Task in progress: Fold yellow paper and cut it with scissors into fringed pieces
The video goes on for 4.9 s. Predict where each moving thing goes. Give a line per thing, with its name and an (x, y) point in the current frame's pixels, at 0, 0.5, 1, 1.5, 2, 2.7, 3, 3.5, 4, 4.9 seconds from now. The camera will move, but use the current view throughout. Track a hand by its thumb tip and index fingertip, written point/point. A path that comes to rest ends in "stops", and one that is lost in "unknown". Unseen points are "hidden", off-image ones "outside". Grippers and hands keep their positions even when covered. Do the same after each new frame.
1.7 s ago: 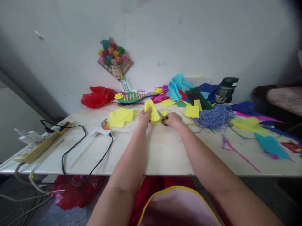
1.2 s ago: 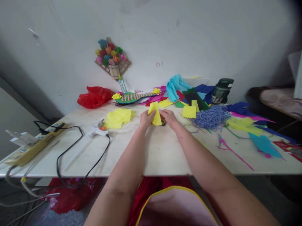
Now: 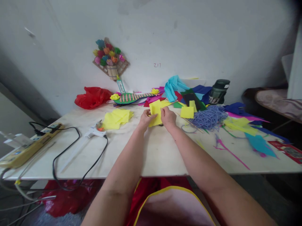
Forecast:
left hand: (157, 115)/(153, 110) (148, 111)/(148, 113) (151, 114)/(149, 111) (149, 110)/(149, 112) (148, 109)/(148, 112) (147, 109)/(148, 112) (148, 109)/(148, 112) (148, 109)/(148, 112) (147, 109)/(146, 115) (148, 113)/(144, 105)
right hand: (162, 109)/(162, 110) (161, 110)/(161, 111) (162, 110)/(162, 111) (163, 109)/(162, 112) (162, 109)/(163, 107) (162, 109)/(164, 109) (162, 109)/(164, 108) (162, 109)/(163, 109) (166, 108)/(166, 110) (167, 109)/(168, 109)

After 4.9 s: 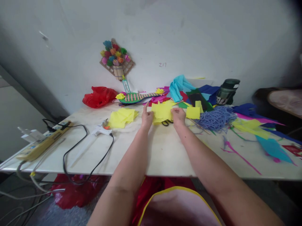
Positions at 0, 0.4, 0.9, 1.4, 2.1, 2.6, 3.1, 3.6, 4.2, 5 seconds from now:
black-handled scissors: (166, 122) (166, 122) (166, 122) (166, 122) (166, 122) (166, 122) (166, 122) (166, 122) (156, 123) (164, 111)
yellow paper sheet: (160, 112) (160, 112) (148, 110) (140, 112) (127, 115) stops
yellow paper sheet: (168, 109) (168, 109) (166, 110) (165, 111) (172, 108) (172, 108) (171, 113) (169, 116) (174, 115) (174, 115)
long folded yellow paper strip: hidden (155, 120) (155, 120) (155, 120) (156, 118) (154, 117) (151, 117) (146, 114) (146, 112) (146, 108)
left hand: (153, 113)/(149, 105) (155, 116)/(155, 111) (144, 114)/(143, 110) unknown
right hand: (172, 109)/(173, 109) (173, 110)/(175, 109) (171, 110)/(173, 108) (170, 110)/(172, 108) (178, 108)/(178, 107) (178, 109)/(178, 106) (178, 114)/(178, 109) (175, 114)/(178, 107) (157, 124)/(158, 122) (168, 116)/(168, 113)

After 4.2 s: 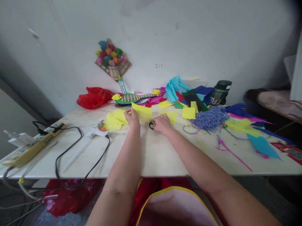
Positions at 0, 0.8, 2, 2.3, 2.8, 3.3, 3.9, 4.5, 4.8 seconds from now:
black-handled scissors: (152, 124) (161, 112) (181, 116) stops
long folded yellow paper strip: (142, 113) (143, 110) (157, 114) (154, 112) (155, 114) (155, 113) (152, 115) (150, 112) (150, 111)
left hand: (132, 109)/(131, 111) (132, 108)/(131, 110) (150, 111)/(152, 112) (143, 111)/(143, 111) (144, 113)/(144, 113) (144, 109)/(145, 112) (151, 112)/(151, 111) (147, 109)/(149, 107) (141, 110)/(140, 108)
right hand: (154, 125)/(154, 123) (165, 117)/(164, 114) (161, 112)/(161, 111) (164, 110)/(163, 109) (165, 115)/(162, 110) (164, 112)/(162, 108) (160, 114)/(160, 111) (157, 114)/(157, 113) (163, 112)/(163, 107)

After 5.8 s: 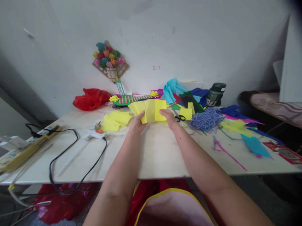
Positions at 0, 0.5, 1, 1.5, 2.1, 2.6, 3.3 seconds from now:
long folded yellow paper strip: (149, 110) (148, 110) (152, 111) (153, 111) (154, 112) (157, 113) (163, 111)
left hand: (145, 111)/(146, 108) (144, 111)/(146, 107) (142, 112)/(141, 108) (143, 111)/(141, 107) (142, 112)/(139, 109) (144, 114)/(141, 110) (146, 116)/(145, 114)
right hand: (161, 111)/(160, 111) (162, 110)/(165, 116) (174, 110)/(172, 107) (169, 112)/(173, 106) (182, 108)/(180, 108) (184, 109)/(182, 106) (175, 114)/(183, 107)

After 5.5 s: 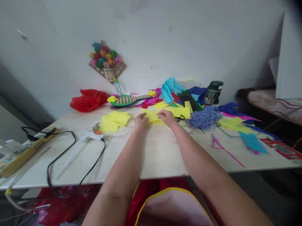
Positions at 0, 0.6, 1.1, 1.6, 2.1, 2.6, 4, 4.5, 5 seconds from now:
left hand: (148, 118)/(146, 114) (154, 114)/(154, 114) (155, 114)/(156, 115) (153, 114)/(154, 115) (155, 114)/(157, 115) (155, 115)/(156, 115) (155, 114)/(156, 115) (155, 115)/(155, 116) (151, 111)/(154, 116)

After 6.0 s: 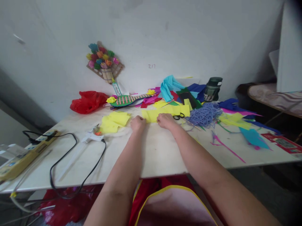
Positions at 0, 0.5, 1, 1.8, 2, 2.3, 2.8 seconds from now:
yellow paper sheet: (151, 116) (153, 115) (154, 114) (153, 117) (149, 119) (146, 120) (146, 119)
left hand: (144, 120)/(143, 121) (143, 120)/(138, 114) (142, 122)/(143, 119) unknown
right hand: (159, 121)/(158, 122) (164, 111)/(162, 111) (166, 106)/(165, 105) (169, 105)/(168, 100) (155, 114)/(151, 110) (151, 120)/(145, 117) (151, 122)/(144, 122)

